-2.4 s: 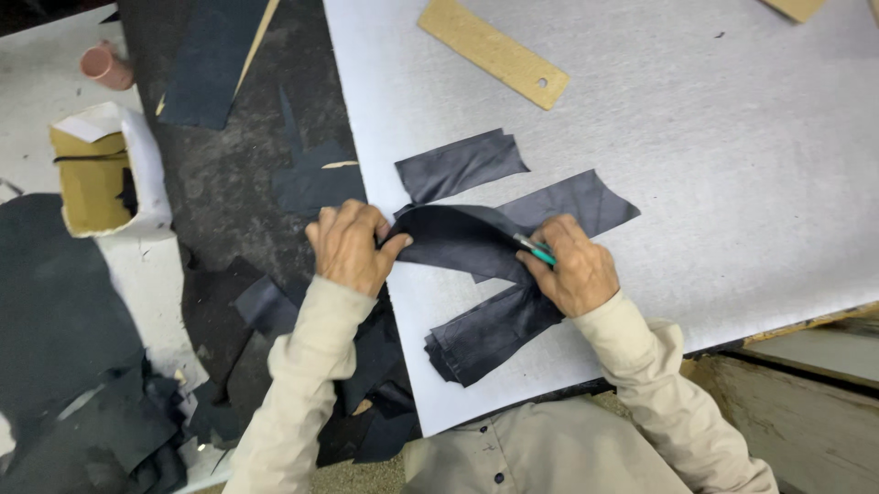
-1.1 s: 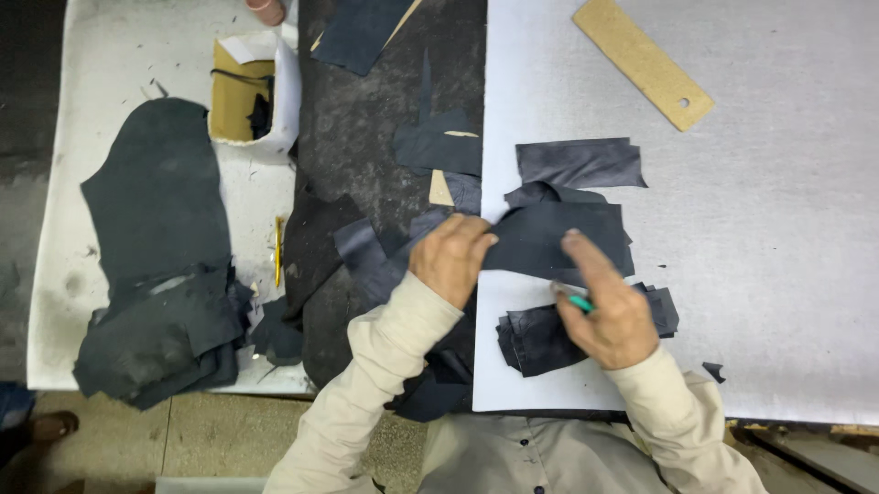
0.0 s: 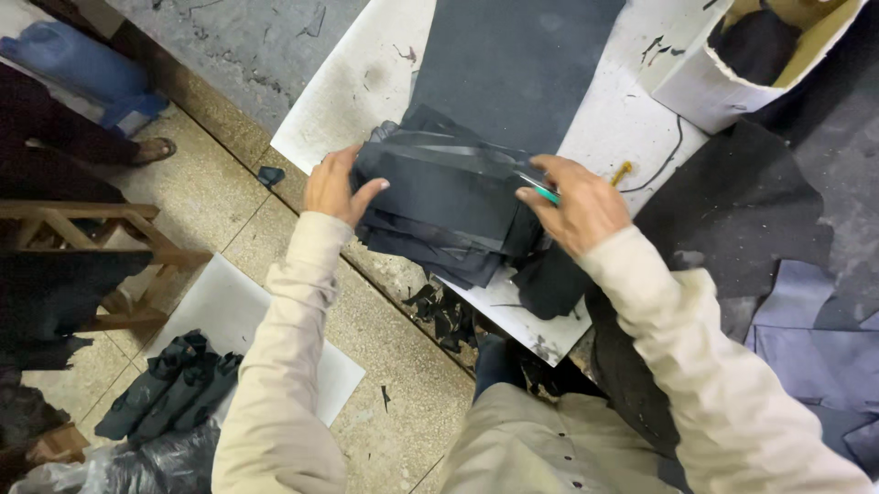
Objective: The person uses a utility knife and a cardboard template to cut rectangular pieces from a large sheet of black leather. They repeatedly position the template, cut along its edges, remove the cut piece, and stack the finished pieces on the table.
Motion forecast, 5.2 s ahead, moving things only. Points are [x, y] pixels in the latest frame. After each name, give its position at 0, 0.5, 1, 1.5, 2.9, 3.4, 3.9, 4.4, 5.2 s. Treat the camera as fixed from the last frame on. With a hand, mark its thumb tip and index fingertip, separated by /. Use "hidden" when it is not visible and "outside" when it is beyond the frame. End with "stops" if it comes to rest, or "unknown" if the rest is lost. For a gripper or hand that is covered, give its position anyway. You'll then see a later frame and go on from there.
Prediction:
teal utility knife: [543, 191] outside outside outside outside outside outside outside outside
dark leather offcut: hidden hidden [827, 354] [827, 354] [827, 354] [811, 317] outside hidden hidden
left hand: [381, 178]/[368, 150] [452, 273]/[451, 256] outside outside [808, 411]/[781, 380] [781, 327]/[757, 309] outside outside [768, 281]/[732, 248]
right hand: [517, 194]/[532, 160] outside outside outside outside outside outside outside/[858, 436] outside

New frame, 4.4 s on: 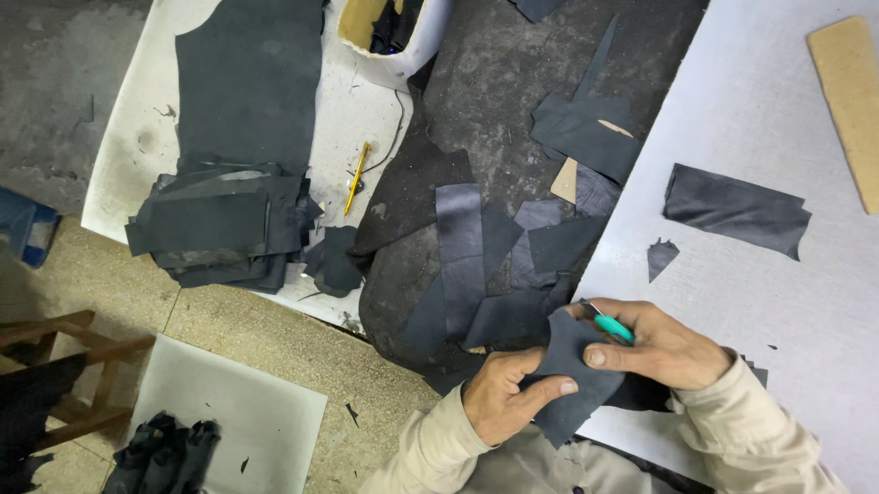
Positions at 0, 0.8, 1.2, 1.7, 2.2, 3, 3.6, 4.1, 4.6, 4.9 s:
teal utility knife: [610, 325] [661, 105] [723, 315] [770, 331] [780, 425] [658, 417] [744, 432] [782, 435] [641, 407] [641, 425]
round-ended dark leather piece: [574, 377] [495, 107] stops
black leather strip: [460, 250] [460, 250] [460, 249] [630, 345] [668, 389] [682, 385] [682, 385] hidden hidden hidden
black leather strip: hidden hidden hidden [512, 290] [512, 290] [540, 331] [713, 464] [751, 427] stops
black leather strip: [511, 317] [511, 317] [511, 317] [511, 317] [511, 317] [511, 317] [511, 317] [511, 317] [552, 328] [572, 411]
left hand: [570, 389]/[572, 373] [448, 208]/[416, 191] [462, 230]/[441, 232] [586, 348]/[588, 303] [565, 350]/[558, 319] [467, 301]/[482, 286] [580, 403]/[583, 387] [503, 322]/[499, 279] [536, 342]/[521, 338] [563, 433]/[550, 382]
right hand: [582, 350]/[569, 310] [609, 111]/[646, 49] [669, 297]/[686, 260] [685, 329]/[704, 315] [736, 397]/[790, 399] [607, 385]/[655, 344] [694, 424]/[679, 407] [750, 403]/[777, 392] [593, 396]/[632, 344] [616, 424]/[602, 389]

